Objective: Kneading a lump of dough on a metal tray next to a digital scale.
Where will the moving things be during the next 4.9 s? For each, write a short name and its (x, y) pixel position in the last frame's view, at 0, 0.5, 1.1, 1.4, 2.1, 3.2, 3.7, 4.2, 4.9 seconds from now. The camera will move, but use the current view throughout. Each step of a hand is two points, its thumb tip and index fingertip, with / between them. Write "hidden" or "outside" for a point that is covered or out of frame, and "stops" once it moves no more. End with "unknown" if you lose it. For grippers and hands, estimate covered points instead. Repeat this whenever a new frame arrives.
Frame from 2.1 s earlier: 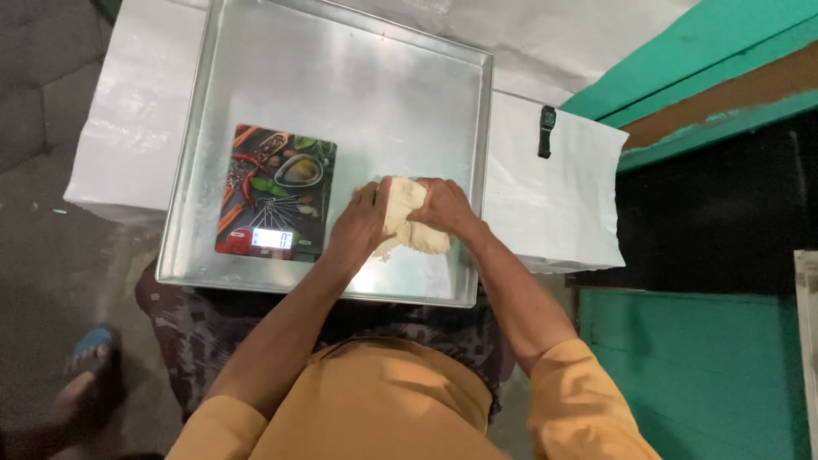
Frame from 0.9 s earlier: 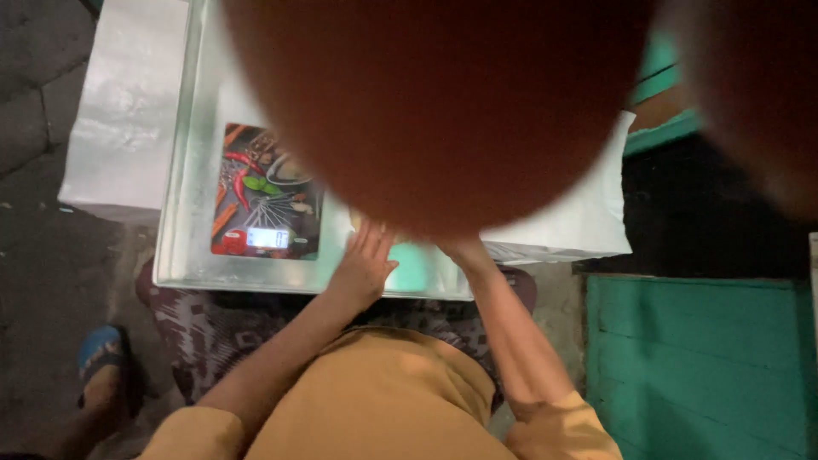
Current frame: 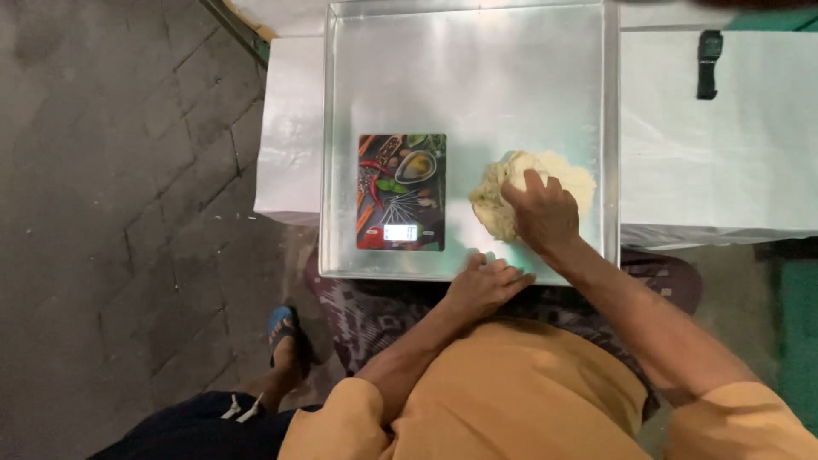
lump of pale dough: (509, 195) (516, 212) (518, 212) (506, 212) (542, 224) (538, 185) (568, 191) (532, 204) (515, 208)
left hand: (512, 283)/(531, 277) (512, 287)/(513, 289) (508, 276)/(521, 278) (521, 285)/(512, 283) (517, 281)/(510, 280) (511, 285)/(509, 283) (519, 284)/(506, 283) (513, 285)/(507, 284) (498, 279)/(496, 268)
right hand: (527, 196)/(515, 198) (528, 260)/(512, 197) (518, 210)/(548, 143) (491, 247)/(473, 200) (554, 209)/(544, 194) (528, 164)/(541, 146) (585, 167)/(582, 169) (533, 221)/(566, 184) (498, 260)/(481, 228)

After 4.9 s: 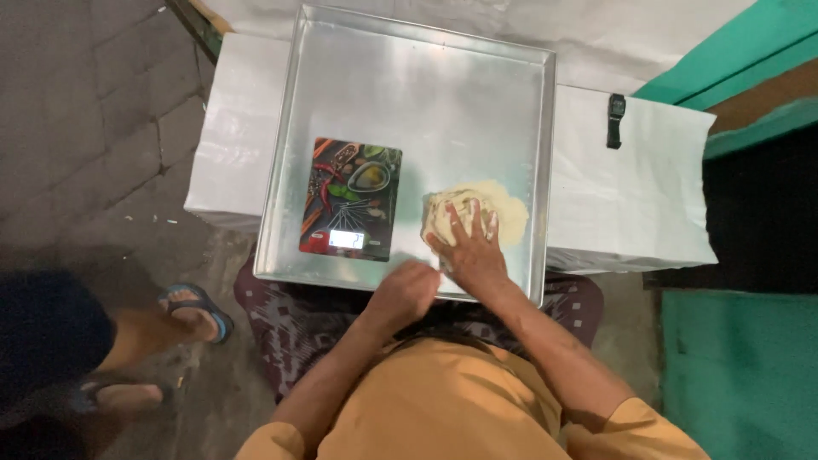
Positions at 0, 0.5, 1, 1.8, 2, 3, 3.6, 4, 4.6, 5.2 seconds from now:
lump of pale dough: (460, 222) (467, 224) (455, 219) (447, 240) (439, 237) (478, 232) (491, 227) (500, 217) (474, 186) (475, 210)
left hand: (443, 288)/(442, 278) (456, 241)/(438, 202) (452, 321)/(461, 283) (440, 292)/(434, 299) (441, 295)/(442, 294) (444, 285)/(443, 291) (439, 288)/(447, 287) (440, 290)/(449, 287) (441, 293)/(448, 289) (441, 295)/(456, 268)
right hand: (442, 271)/(428, 240) (468, 223)/(505, 189) (448, 232)/(463, 198) (459, 292)/(444, 238) (439, 267)/(424, 212) (472, 231)/(503, 204) (517, 211)/(533, 217) (516, 201)/(548, 203) (465, 237)/(450, 227) (483, 257)/(507, 203)

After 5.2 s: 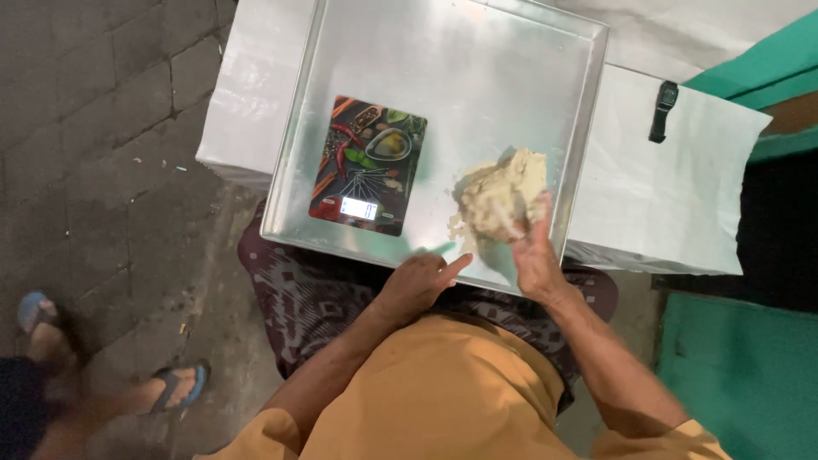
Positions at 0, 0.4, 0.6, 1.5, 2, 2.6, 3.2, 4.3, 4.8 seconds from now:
lump of pale dough: (501, 198) (490, 207) (492, 208) (488, 227) (482, 203) (473, 203) (505, 211) (496, 193) (487, 181)
left hand: (452, 281)/(471, 255) (453, 281)/(465, 242) (454, 282)/(467, 235) (454, 279)/(472, 260) (451, 276)/(477, 269) (455, 274)/(476, 261) stops
right hand: (503, 249)/(537, 194) (498, 272)/(511, 219) (490, 285)/(521, 228) (482, 279)/(486, 203) (491, 221)/(497, 170) (468, 238)/(489, 176) (520, 200)/(536, 139) (458, 239)/(514, 162) (483, 214)/(512, 162)

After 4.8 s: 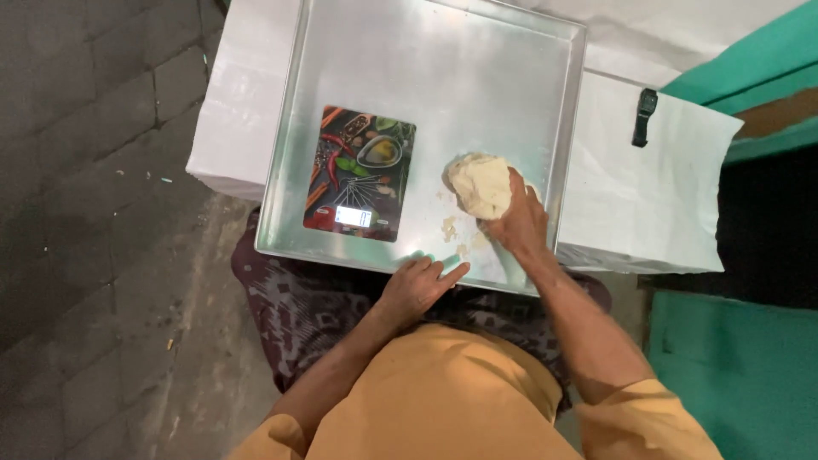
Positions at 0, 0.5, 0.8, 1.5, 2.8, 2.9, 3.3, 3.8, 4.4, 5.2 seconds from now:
lump of pale dough: (483, 187) (509, 183) (507, 191) (494, 199) (483, 182) (477, 186) (484, 187) (486, 191) (482, 199) (479, 207)
left hand: (453, 281)/(469, 264) (454, 282)/(454, 278) (458, 281)/(455, 278) (456, 280)/(455, 278) (452, 277)/(453, 277) stops
right hand: (480, 219)/(507, 168) (504, 206)/(532, 174) (511, 195)/(508, 204) (463, 245)/(548, 174) (555, 153)/(509, 146) (511, 146)/(505, 140) (502, 215)/(515, 167) (478, 237)/(501, 195) (493, 269)/(468, 228) (460, 195)/(462, 165)

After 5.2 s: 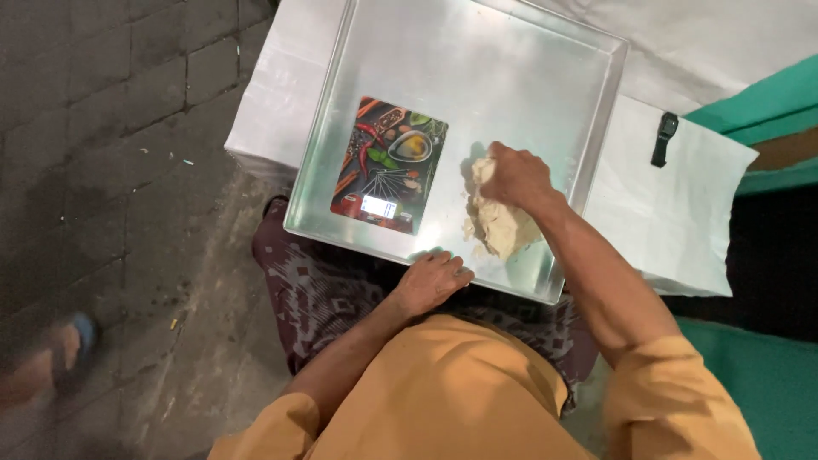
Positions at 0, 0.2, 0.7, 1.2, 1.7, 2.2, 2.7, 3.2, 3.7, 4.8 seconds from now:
lump of pale dough: (501, 208) (510, 199) (510, 206) (521, 206) (511, 203) (503, 183) (499, 185) (497, 214) (515, 202) (500, 211)
right hand: (484, 196)/(488, 167) (501, 176)/(518, 146) (499, 208)/(522, 163) (523, 207)/(601, 164) (475, 252)/(536, 209) (511, 226)/(526, 177) (526, 215)/(525, 183) (504, 259)/(527, 205) (608, 193)/(619, 171) (502, 240)/(539, 210)

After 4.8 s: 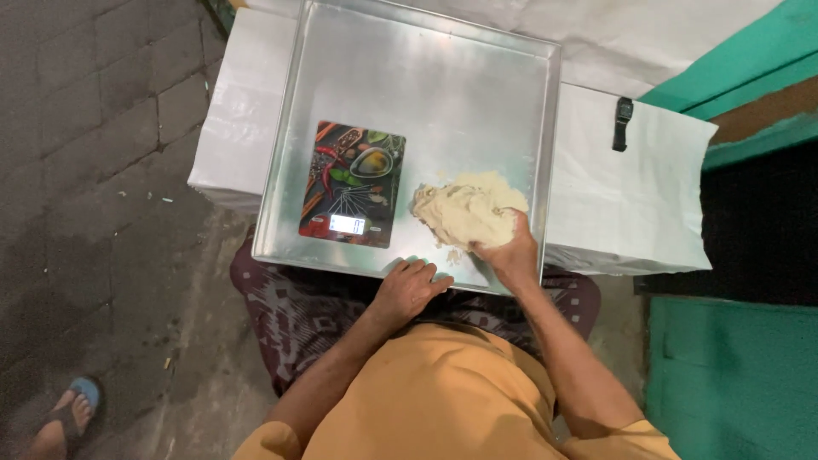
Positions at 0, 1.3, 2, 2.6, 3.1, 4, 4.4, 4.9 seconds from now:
lump of pale dough: (465, 215) (453, 192) (443, 200) (450, 217) (458, 226) (444, 221) (451, 223) (473, 218)
left hand: (448, 288)/(447, 282) (447, 289)/(448, 281) (448, 287)/(446, 283) (442, 286)/(441, 285) (443, 285)/(438, 287) (447, 285)/(443, 284) (438, 283)/(438, 290) (445, 284)/(434, 293)
right hand: (470, 243)/(504, 209) (450, 185)/(467, 160) (427, 202)/(463, 144) (458, 255)/(452, 220) (490, 248)/(494, 208) (453, 234)/(458, 199) (464, 225)/(470, 206) (489, 212)/(505, 199)

